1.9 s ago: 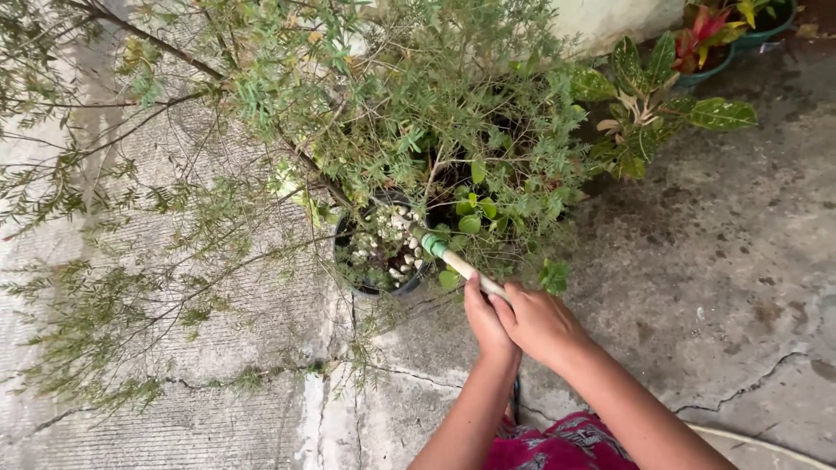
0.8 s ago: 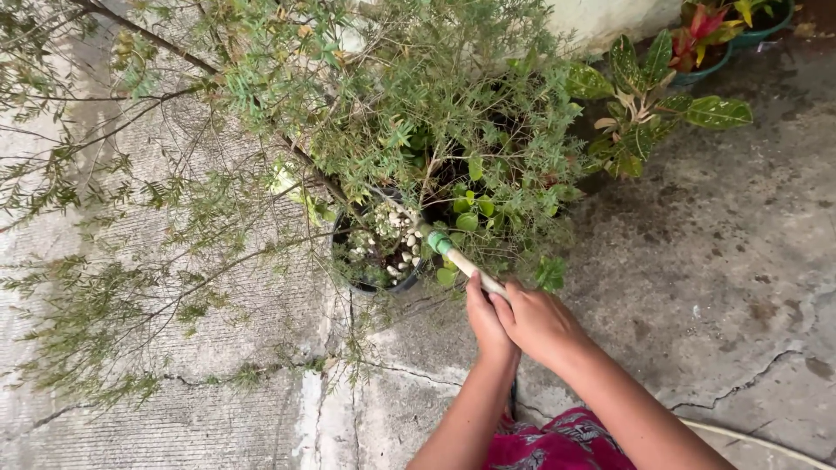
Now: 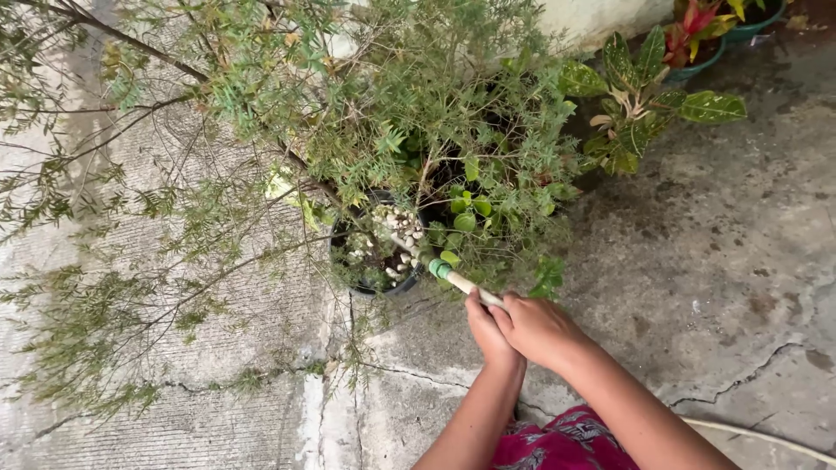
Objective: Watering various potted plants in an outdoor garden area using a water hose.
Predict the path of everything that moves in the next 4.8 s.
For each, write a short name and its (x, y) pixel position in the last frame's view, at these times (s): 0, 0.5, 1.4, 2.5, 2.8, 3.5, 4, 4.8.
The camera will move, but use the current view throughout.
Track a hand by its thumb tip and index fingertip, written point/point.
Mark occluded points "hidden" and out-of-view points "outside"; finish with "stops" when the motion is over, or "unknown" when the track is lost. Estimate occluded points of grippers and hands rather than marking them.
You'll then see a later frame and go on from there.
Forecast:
white garden hose with green nozzle: (464, 283) (470, 284) (472, 279) (511, 265) (511, 263) (471, 256) (470, 247) (511, 233)
left hand: (472, 294)/(492, 297) (478, 292)/(496, 300) (477, 288)/(497, 295) (512, 272)/(531, 281) (514, 270)/(532, 278) (481, 269)/(504, 278) (479, 263)/(500, 269) (516, 245)/(534, 259)
right hand: (497, 311)/(508, 318) (501, 310)/(512, 316) (505, 308)/(513, 309) (533, 293)/(545, 304) (532, 291)/(544, 304) (509, 293)/(521, 301) (507, 286)/(516, 291) (537, 275)/(548, 284)

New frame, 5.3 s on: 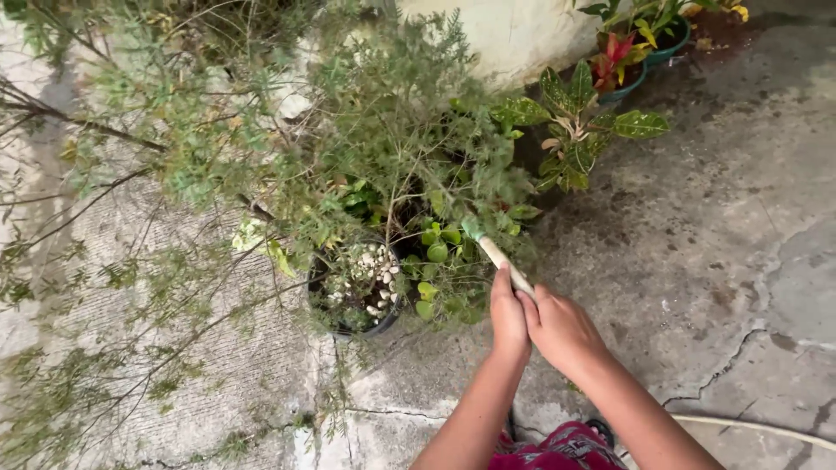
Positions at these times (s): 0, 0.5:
white garden hose with green nozzle: (495, 253) (586, 260)
left hand: (502, 268)/(518, 279) (583, 298)/(602, 304)
right hand: (525, 295)/(538, 303) (613, 296)/(622, 310)

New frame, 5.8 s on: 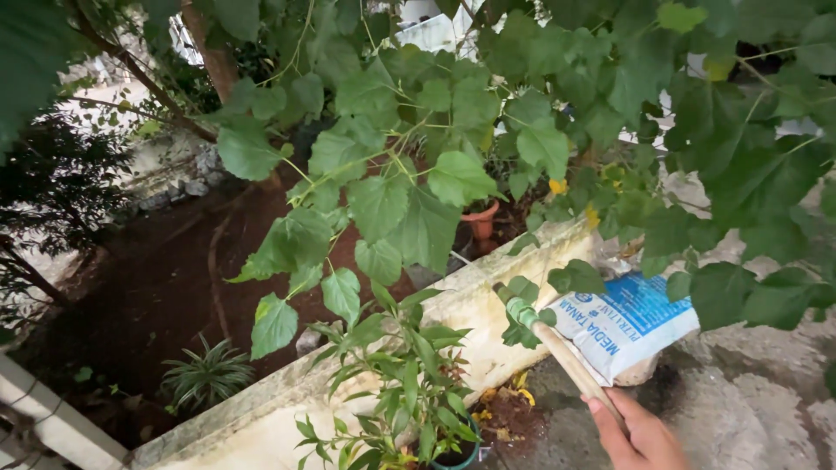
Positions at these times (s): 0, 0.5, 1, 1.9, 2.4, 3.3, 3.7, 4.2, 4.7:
white garden hose with green nozzle: (556, 346) (556, 352) (555, 353) (521, 335) (530, 340) (576, 322) (587, 321) stops
right hand: (592, 407)/(590, 393) (592, 409)/(585, 399) (581, 404)/(579, 396) (555, 390)/(557, 367) (568, 394)/(568, 370) (602, 392)/(605, 364) (613, 392)/(617, 372) stops

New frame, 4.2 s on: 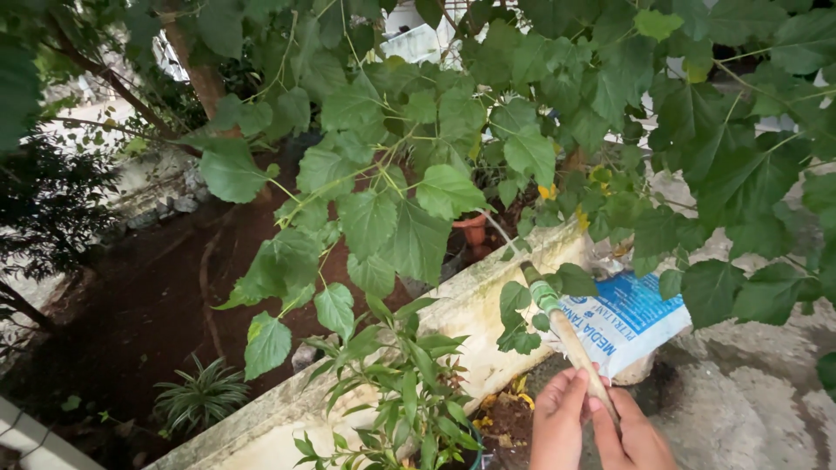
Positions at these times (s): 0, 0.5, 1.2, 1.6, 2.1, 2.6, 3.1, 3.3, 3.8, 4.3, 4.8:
white garden hose with green nozzle: (567, 334) (564, 329) (556, 325) (559, 325) (560, 326) (561, 329) (562, 322) (559, 313) (545, 312) (540, 311) (537, 309)
left hand: (579, 373)/(596, 369) (579, 370)/(594, 365) (571, 367)/(587, 361) (573, 366)/(588, 360) (573, 367)/(588, 362) (574, 372)/(590, 366) (575, 364)/(590, 360) (571, 358)/(586, 352) (557, 355)/(572, 348) (551, 352)/(566, 345) (549, 351)/(564, 344)
right hand: (593, 405)/(600, 382) (593, 402)/(598, 378) (588, 399)/(590, 373) (587, 396)/(593, 375) (585, 397)/(591, 374) (590, 404)/(598, 378) (588, 396)/(596, 372) (586, 391)/(591, 368) (573, 387)/(578, 359) (567, 384)/(572, 357) (562, 382)/(568, 361)

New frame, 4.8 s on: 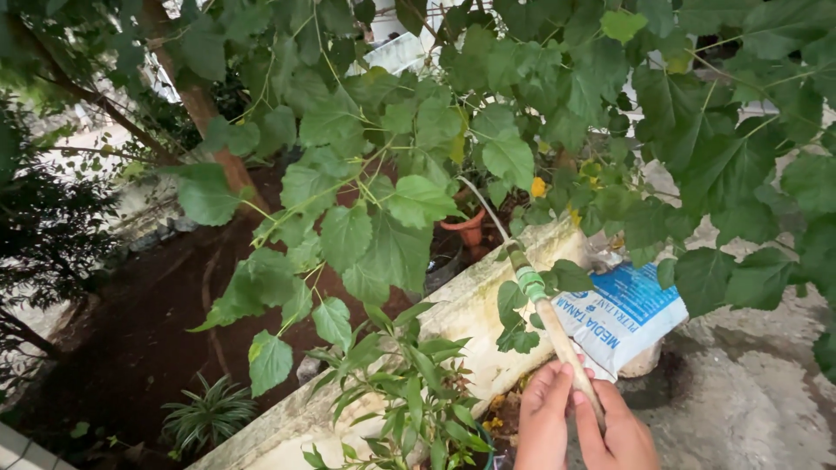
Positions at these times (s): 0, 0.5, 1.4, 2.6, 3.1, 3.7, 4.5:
white garden hose with green nozzle: (553, 324) (551, 325) (552, 327) (550, 329) (551, 323) (576, 316) (580, 324)
left hand: (565, 368)/(581, 361) (564, 370)/(578, 363) (564, 371)/(579, 364) (562, 375)/(577, 367) (558, 369)/(575, 360) (566, 377)/(580, 358) (573, 384)/(585, 365)

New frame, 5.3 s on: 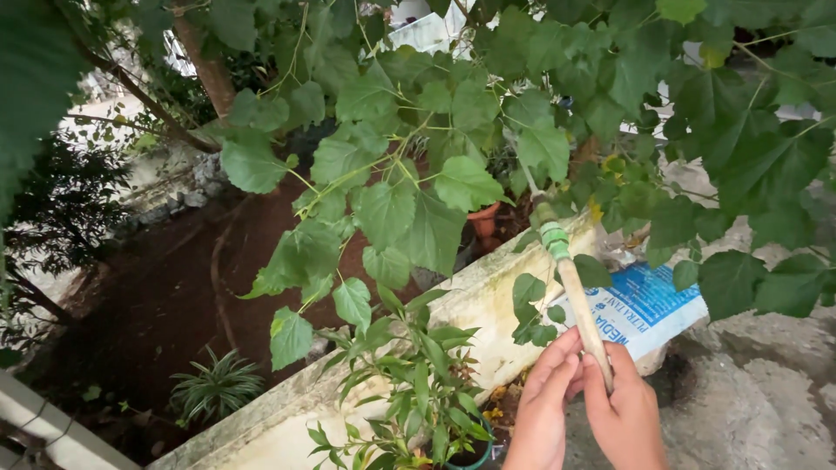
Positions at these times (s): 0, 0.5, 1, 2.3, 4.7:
white garden hose with green nozzle: (575, 289) (591, 293) (591, 292) (590, 298) hidden
left hand: (569, 359)/(578, 333) (586, 366)/(593, 339) (588, 368)/(595, 339) (586, 371)/(595, 345) (473, 332)/(481, 312)
right hand: (589, 362)/(592, 347) (604, 367)/(607, 353) (606, 368)/(607, 353) (606, 374)/(608, 359) (498, 327)/(502, 314)

